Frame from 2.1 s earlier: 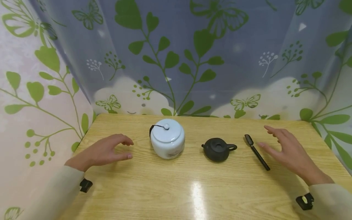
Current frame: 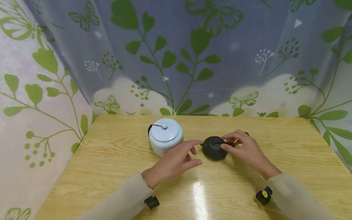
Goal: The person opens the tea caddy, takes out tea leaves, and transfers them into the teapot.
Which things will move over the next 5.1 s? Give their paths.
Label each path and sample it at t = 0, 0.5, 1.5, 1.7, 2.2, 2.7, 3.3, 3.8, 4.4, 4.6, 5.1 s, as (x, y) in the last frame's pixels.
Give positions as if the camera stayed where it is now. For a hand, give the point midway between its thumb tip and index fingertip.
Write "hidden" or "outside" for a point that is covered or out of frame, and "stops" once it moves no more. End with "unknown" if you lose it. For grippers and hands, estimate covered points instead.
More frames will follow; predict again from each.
black teapot lid: (216, 144) (216, 144) (216, 144) (216, 144) (216, 143) (218, 152) (218, 168) (219, 173) stops
left hand: (201, 150) (205, 142) stops
right hand: (219, 140) (216, 140) (214, 140) (214, 140) (216, 140) (215, 151) (216, 164) (218, 169) (218, 171) (218, 171) (216, 169)

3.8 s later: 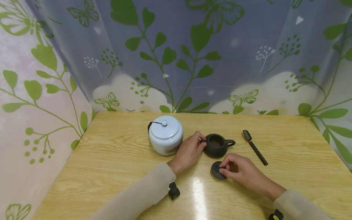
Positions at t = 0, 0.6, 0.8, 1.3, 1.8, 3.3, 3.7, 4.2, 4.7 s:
left hand: (204, 139) (204, 139) (204, 139) (203, 140) (198, 145) (155, 143) (154, 136) (157, 131) (161, 130)
right hand: (218, 167) (218, 169) (217, 169) (216, 166) (214, 158) (196, 135) (188, 130) (175, 129) (166, 125)

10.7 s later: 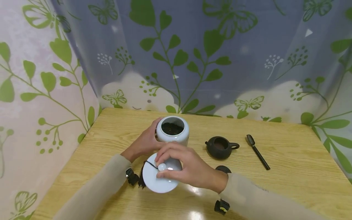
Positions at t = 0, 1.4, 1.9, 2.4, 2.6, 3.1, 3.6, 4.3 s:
pale blue tea caddy lid with tassel: (162, 173) (183, 167) stops
right hand: (159, 168) (181, 164) (182, 164) (181, 164) (182, 162) (192, 156) (210, 148) (231, 143)

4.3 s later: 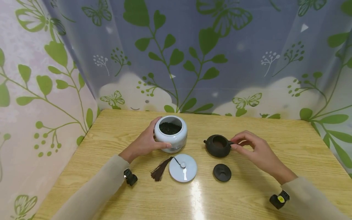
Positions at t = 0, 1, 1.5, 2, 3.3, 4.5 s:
dark long-handled tea scoop: (248, 134) (248, 134) (261, 150) (259, 149) (260, 145) (246, 125)
right hand: (229, 141) (251, 143) (251, 149) (253, 149) (256, 143) (248, 125)

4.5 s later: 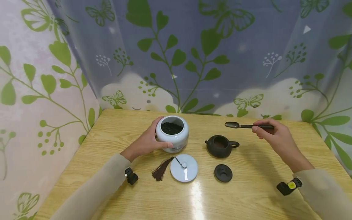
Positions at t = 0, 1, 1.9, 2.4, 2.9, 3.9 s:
dark long-handled tea scoop: (249, 126) (219, 120) (195, 119) (190, 119) (185, 121) (181, 125)
right hand: (249, 125) (221, 119) (198, 117) (192, 118) (187, 119) (179, 126)

